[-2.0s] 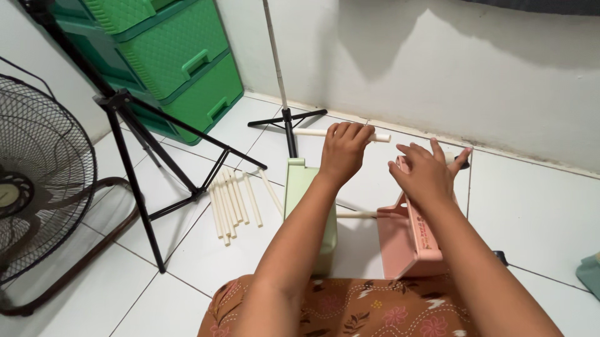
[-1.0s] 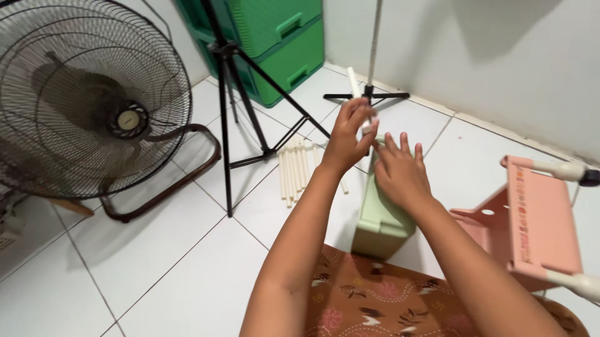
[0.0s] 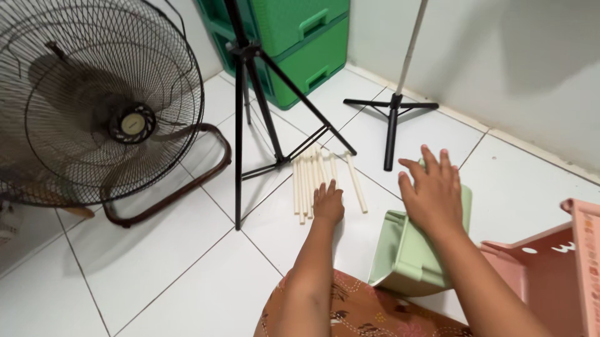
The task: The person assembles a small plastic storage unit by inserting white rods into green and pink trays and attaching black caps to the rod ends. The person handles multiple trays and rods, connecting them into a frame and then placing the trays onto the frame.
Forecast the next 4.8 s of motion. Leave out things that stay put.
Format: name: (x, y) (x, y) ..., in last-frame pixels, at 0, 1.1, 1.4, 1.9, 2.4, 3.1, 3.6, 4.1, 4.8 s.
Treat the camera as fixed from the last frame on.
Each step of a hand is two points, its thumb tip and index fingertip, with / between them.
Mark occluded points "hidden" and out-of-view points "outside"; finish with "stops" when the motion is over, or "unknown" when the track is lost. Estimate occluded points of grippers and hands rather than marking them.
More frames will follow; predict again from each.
light green plastic tray: (419, 245) outside (537, 293) (515, 190) (490, 200) (483, 211) (484, 214) (481, 205) (473, 205)
pink tray with caster wheels: (553, 276) outside outside (596, 214) outside outside outside outside outside
white plastic rod: (334, 176) (358, 186) stops
white plastic rod: hidden (551, 236) (576, 193) outside (589, 239) (563, 279) (557, 277) (552, 266) (560, 263)
white plastic rod: hidden (523, 309) (536, 249) (556, 158) (582, 157) (590, 181) (565, 171) (559, 162) (555, 158)
left hand: (336, 202)/(341, 192) (488, 194)/(493, 201) (517, 206)/(514, 205) (484, 222)/(490, 189) (433, 241)/(446, 218) (456, 166)/(445, 161) (451, 183)/(444, 185) (448, 188)/(443, 182) (456, 178)/(442, 164)
right hand: (401, 175)/(401, 160) (466, 260)/(481, 240) (481, 275)/(489, 258) (466, 283)/(482, 268) (521, 229)/(554, 205) (474, 240)/(487, 233) (475, 245)/(499, 241) (483, 243)/(515, 248) (505, 249)/(527, 250)

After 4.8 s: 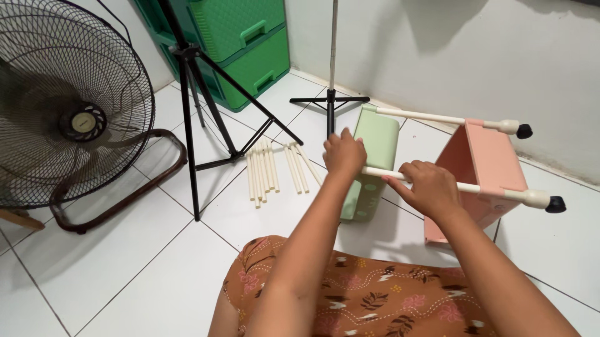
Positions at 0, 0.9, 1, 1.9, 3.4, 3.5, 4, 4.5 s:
white plastic rod: (420, 180) (418, 176) (418, 175) (421, 176) (427, 176) (427, 177) (442, 178) (444, 179)
left hand: (359, 139)/(350, 132) (469, 192)/(445, 184) (470, 193)/(443, 186) (477, 196)/(475, 176) (476, 191)/(472, 174) (470, 188)/(460, 174) (384, 146)/(380, 141) (381, 151)/(379, 142)
right hand: (388, 178)/(405, 179) (534, 178)/(526, 175) (534, 179)/(526, 175) (536, 180)/(528, 176) (537, 175)/(526, 168) (525, 173)/(522, 161) (384, 180)/(390, 166) (385, 177)/(394, 169)

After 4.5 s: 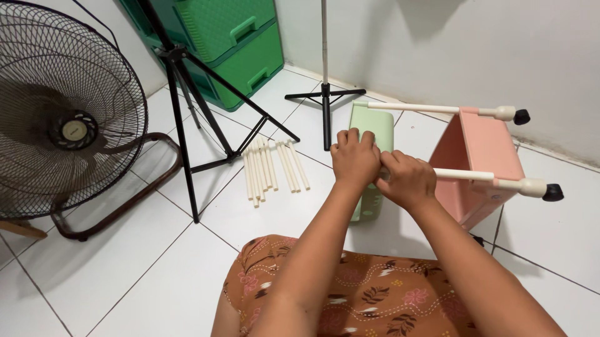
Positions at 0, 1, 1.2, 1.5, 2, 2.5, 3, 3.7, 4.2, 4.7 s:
light green plastic tray: (370, 154) (370, 156) (367, 157) (360, 172) stops
white plastic rod: (436, 173) (428, 132) (412, 118) (381, 99) (291, 119) (265, 164) (266, 161) hidden hidden hidden
left hand: (372, 147)/(369, 138) (374, 145)/(376, 155) (366, 146)/(367, 152) (344, 146)/(346, 147) (279, 160)/(280, 159) (267, 178)/(265, 174) (267, 180)/(253, 173) (255, 189)/(246, 174) (254, 199)/(242, 179) (259, 203)/(242, 182)
right hand: (377, 174)/(386, 165) (373, 165)/(382, 152) (367, 155)/(370, 142) (343, 150)/(334, 125) (279, 161)/(269, 140) (278, 189)/(278, 163) (279, 186)/(286, 170) (264, 206)/(276, 169) (265, 195)/(272, 169) (266, 190)/(272, 170)

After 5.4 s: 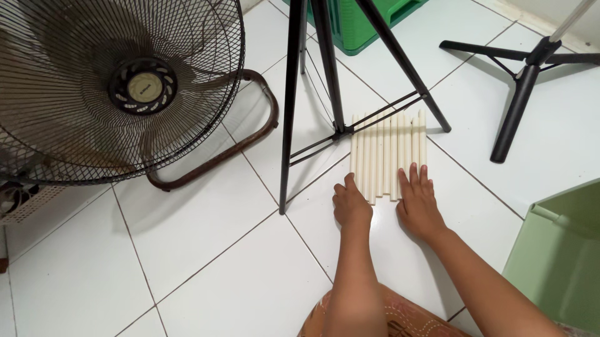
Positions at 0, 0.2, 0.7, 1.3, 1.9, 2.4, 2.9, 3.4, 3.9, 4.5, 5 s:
light green plastic tray: (560, 257) (560, 257) (560, 257) (560, 257) outside outside outside outside outside outside (585, 279)
left hand: (364, 208)/(350, 175) (362, 208)/(348, 174) (359, 204)/(349, 171) (411, 205)/(408, 184) outside outside outside outside outside outside outside
right hand: (403, 200)/(403, 168) (408, 209)/(408, 171) (416, 206)/(412, 168) (413, 211)/(418, 171) outside outside outside outside outside outside outside

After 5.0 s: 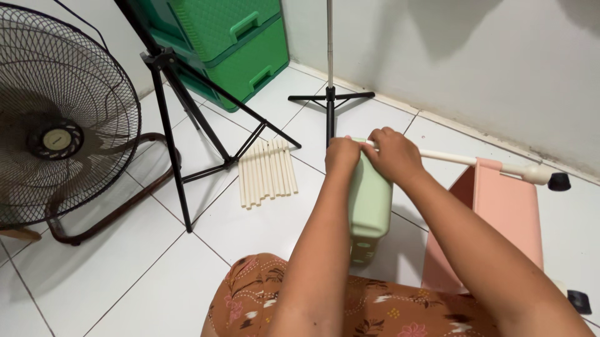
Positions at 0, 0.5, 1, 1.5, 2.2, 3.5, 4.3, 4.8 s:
light green plastic tray: (369, 201) (369, 202) (386, 202) (388, 200) (384, 213) (372, 198) (308, 150) (411, 130)
pink tray with caster wheels: (492, 223) (492, 223) (492, 223) (492, 223) (481, 232) (474, 240) (500, 232) (500, 232)
left hand: (352, 135)/(341, 145) (354, 140)/(343, 144) (372, 141)/(360, 125) (391, 144)/(389, 141) (380, 152)/(376, 141) (386, 142)/(368, 116) (358, 216)/(370, 214) (382, 188)/(378, 177)
right hand: (359, 146)/(373, 142) (356, 144)/(382, 146) (374, 143)/(383, 137) (421, 120)/(421, 114) (482, 164)/(499, 150) (465, 157)/(500, 139) (367, 180)/(364, 161) (467, 159)/(474, 126)

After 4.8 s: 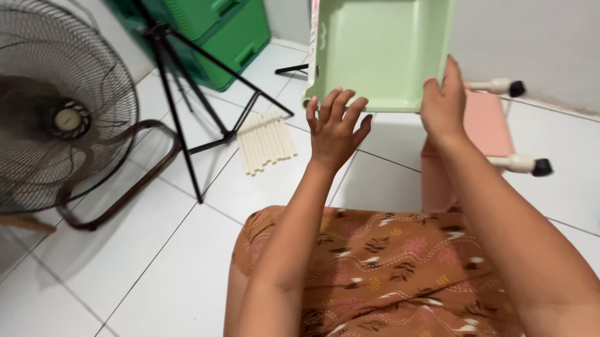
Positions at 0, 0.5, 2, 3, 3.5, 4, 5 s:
light green plastic tray: (382, 49) outside outside outside outside outside hidden
pink tray with caster wheels: (473, 140) (473, 140) (473, 140) (473, 140) (473, 140) (473, 140) (442, 161)
white plastic rod: (405, 92) (405, 92) (405, 92) (405, 92) (405, 92) (405, 92) (373, 111)
left hand: (366, 114)/(362, 101) (568, 98)/(596, 94) outside outside outside outside (427, 101)/(420, 89)
right hand: (433, 79)/(436, 50) outside outside outside outside outside (431, 113)/(451, 91)

